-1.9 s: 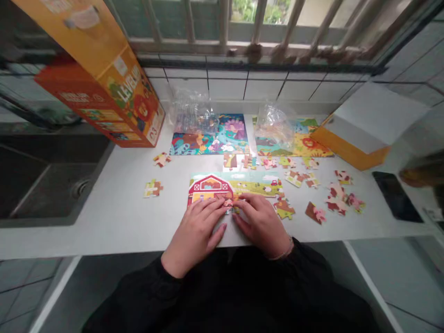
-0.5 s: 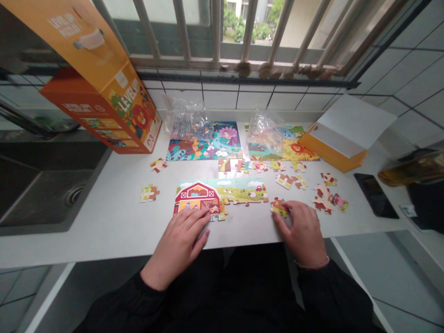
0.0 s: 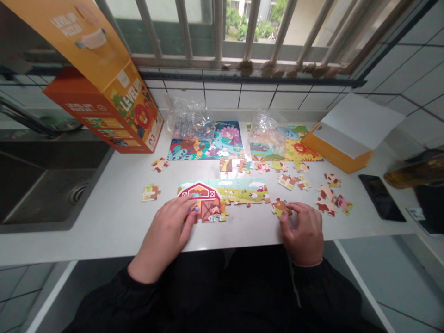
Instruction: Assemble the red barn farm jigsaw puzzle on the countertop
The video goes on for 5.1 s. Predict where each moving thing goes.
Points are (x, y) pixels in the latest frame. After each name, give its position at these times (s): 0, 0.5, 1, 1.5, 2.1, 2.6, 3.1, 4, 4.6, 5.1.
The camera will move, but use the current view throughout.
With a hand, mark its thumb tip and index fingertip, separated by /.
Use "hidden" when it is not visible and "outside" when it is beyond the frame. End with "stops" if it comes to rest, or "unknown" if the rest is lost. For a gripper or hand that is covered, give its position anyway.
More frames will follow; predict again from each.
cream and brown cow puzzle piece: (160, 165) (161, 165) (181, 168) (236, 208) (238, 210) (237, 211) (236, 216) (236, 217) (237, 222) (278, 219)
green and brown puzzle piece: (151, 192) (151, 192) (151, 192) (151, 192) (151, 192) (151, 192) (153, 193) (145, 200) stops
left hand: (192, 215)/(198, 202) (164, 169)/(157, 168) (188, 170)/(180, 170) (241, 211)/(240, 197) (222, 230)/(224, 221) (222, 230)/(226, 224) (159, 199)/(158, 183) (211, 223)/(215, 208) (219, 219)/(222, 208) (212, 222)/(217, 215)
right hand: (285, 214)/(287, 207) (285, 214)/(287, 208) (286, 213)/(287, 208) (244, 220)/(239, 207) (239, 221)/(245, 211) (239, 221)/(244, 211) (238, 225)/(243, 215) (238, 226)/(241, 214) (238, 232)/(242, 221) (279, 230)/(283, 220)

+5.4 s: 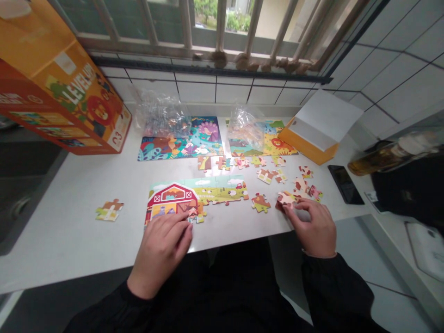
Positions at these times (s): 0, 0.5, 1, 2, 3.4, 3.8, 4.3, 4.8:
cream and brown cow puzzle piece: (286, 199) (276, 194) (274, 195) (274, 197) (276, 197) (274, 197) (272, 196) (270, 196)
pink and green puzzle piece: (240, 162) (240, 162) (240, 162) (240, 162) (240, 162) (241, 165) (229, 184) (212, 206)
right hand: (286, 207)/(295, 209) (275, 200)/(283, 203) (274, 202)/(280, 205) (272, 203)/(282, 211) (269, 192)/(272, 193) (241, 168)/(247, 163) (233, 188)/(227, 179) (220, 219)/(210, 214)

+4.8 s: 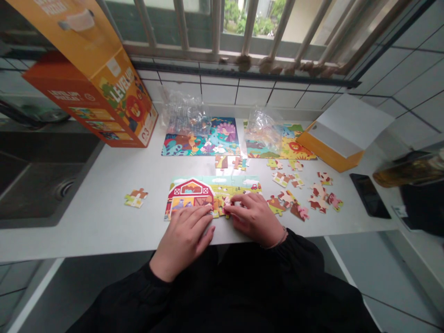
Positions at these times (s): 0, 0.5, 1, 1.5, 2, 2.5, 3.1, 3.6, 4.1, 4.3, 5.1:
cream and brown cow puzzle piece: (287, 197) (287, 197) (287, 197) (287, 197) (287, 197) (287, 197) (287, 197) (287, 197) (287, 197) (287, 197) (248, 212)
left hand: (210, 227)/(215, 218) (220, 231)/(226, 213) stops
right hand: (235, 216)/(225, 210) (234, 216)/(225, 211) (235, 218)/(226, 212) (232, 217)/(223, 208) (233, 216)/(225, 209) (234, 214)/(225, 208) (233, 215)/(224, 209) (251, 213)/(244, 209) (302, 218)/(308, 204) (292, 213)/(300, 198) (247, 222)/(251, 213)

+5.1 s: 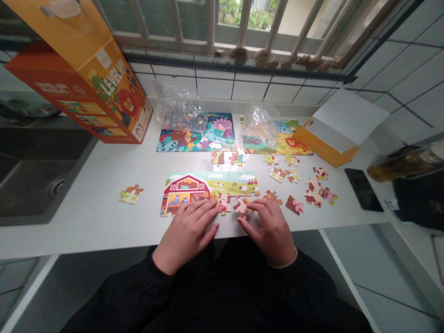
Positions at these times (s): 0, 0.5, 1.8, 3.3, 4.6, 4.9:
cream and brown cow puzzle piece: (243, 206) (274, 199) (291, 189) stops
brown-spotted pink puzzle piece: (314, 198) (314, 198) (314, 203) (247, 210) (234, 204) (233, 203)
right hand: (243, 217)/(247, 208) (271, 207)/(275, 203) (315, 209)/(323, 196) (255, 213)/(251, 198) (248, 211)/(240, 198) (248, 212)/(237, 205)

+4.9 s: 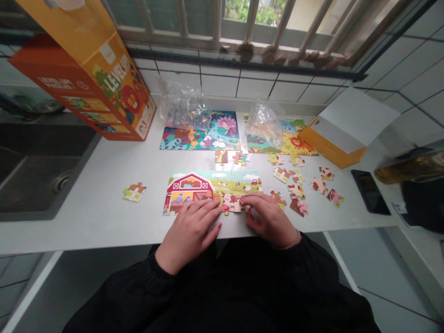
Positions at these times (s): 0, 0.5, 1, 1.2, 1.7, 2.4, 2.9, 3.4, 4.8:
right hand: (251, 212)/(241, 205) (247, 216)/(232, 206) (247, 217)/(232, 207) (254, 212)/(242, 203) (252, 210)/(246, 210) (300, 206)/(296, 205) (277, 210)/(281, 202) (278, 210)/(282, 205) (289, 193)/(300, 189)

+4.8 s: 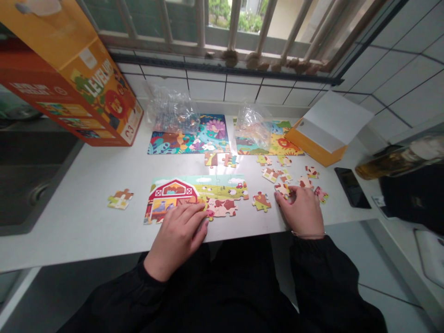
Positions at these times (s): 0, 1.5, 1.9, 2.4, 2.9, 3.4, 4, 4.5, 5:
cream and brown cow puzzle piece: (283, 191) (243, 206) (246, 209) (239, 209) (242, 208) (242, 208) (243, 209) (244, 212) (283, 199)
left hand: (204, 223)/(209, 215) (204, 223)/(209, 215) (204, 223)/(209, 215) (203, 223)/(209, 215) (204, 223)/(210, 215) (201, 227)/(207, 224) (201, 233)/(202, 237) (202, 228)/(205, 226) (203, 226)/(205, 223)
right hand: (278, 193)/(288, 189) (250, 214)/(248, 204) (246, 217)/(251, 206) (236, 215)/(248, 209) (246, 218)/(251, 208) (243, 216)/(243, 205) (240, 216)/(243, 207) (240, 215)/(247, 211) (274, 199)/(286, 199)

